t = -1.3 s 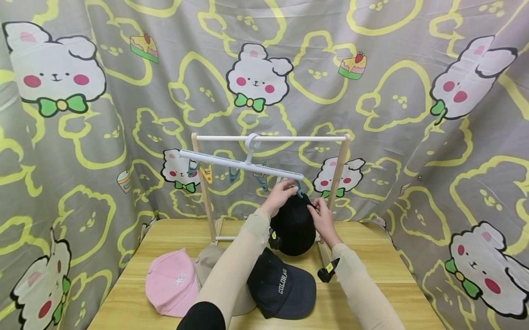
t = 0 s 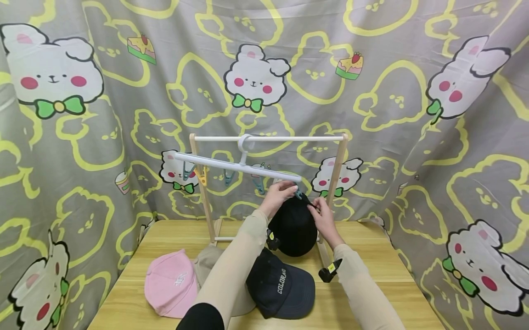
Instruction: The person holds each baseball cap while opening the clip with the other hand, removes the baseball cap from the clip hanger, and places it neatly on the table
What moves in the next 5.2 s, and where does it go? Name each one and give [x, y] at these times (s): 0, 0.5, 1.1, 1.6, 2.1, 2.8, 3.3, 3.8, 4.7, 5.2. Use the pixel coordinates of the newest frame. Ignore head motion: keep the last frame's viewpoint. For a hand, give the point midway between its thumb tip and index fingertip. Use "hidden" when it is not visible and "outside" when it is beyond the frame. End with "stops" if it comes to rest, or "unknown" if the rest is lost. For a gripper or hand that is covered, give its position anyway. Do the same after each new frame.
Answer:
black baseball cap: [294, 227] [294, 228] [296, 228] [297, 229] [298, 230] [300, 230] [302, 230] [303, 230] [306, 232] [309, 234]
left hand: [297, 185] [295, 185] [294, 185] [294, 185] [292, 186] [291, 187] [292, 187] [292, 186] [288, 189] [284, 194]
right hand: [312, 206] [311, 206] [311, 208] [313, 209] [315, 209] [318, 210] [320, 209] [322, 210] [326, 211] [329, 212]

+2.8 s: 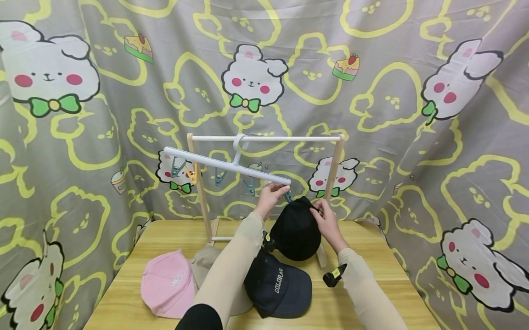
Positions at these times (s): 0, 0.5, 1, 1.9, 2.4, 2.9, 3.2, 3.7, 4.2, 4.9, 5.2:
black baseball cap: [298, 230] [299, 230] [300, 230] [303, 232] [306, 234] [309, 236] [311, 238] [318, 242] [326, 247] [331, 257] [331, 261]
left hand: [288, 187] [289, 187] [289, 186] [285, 189] [281, 194] [274, 197] [271, 200] [265, 205] [260, 211] [251, 221] [249, 224]
right hand: [315, 209] [317, 209] [319, 209] [322, 210] [326, 212] [328, 214] [331, 215] [337, 219] [343, 223] [345, 231] [343, 235]

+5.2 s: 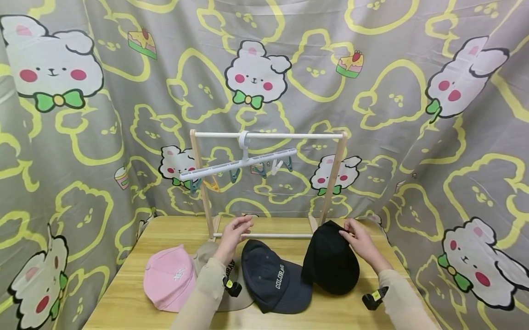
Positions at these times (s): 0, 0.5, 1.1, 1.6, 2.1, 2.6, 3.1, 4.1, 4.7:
black baseball cap: [332, 258] [332, 267] [328, 272] [326, 276] [324, 275] [321, 274] [317, 273] [319, 275] [317, 278]
left hand: [251, 221] [247, 226] [244, 230] [240, 233] [237, 238] [232, 244] [227, 248] [216, 254] [214, 259]
right hand: [345, 233] [341, 239] [334, 243] [326, 244] [319, 242] [313, 241] [309, 241] [310, 249] [305, 256]

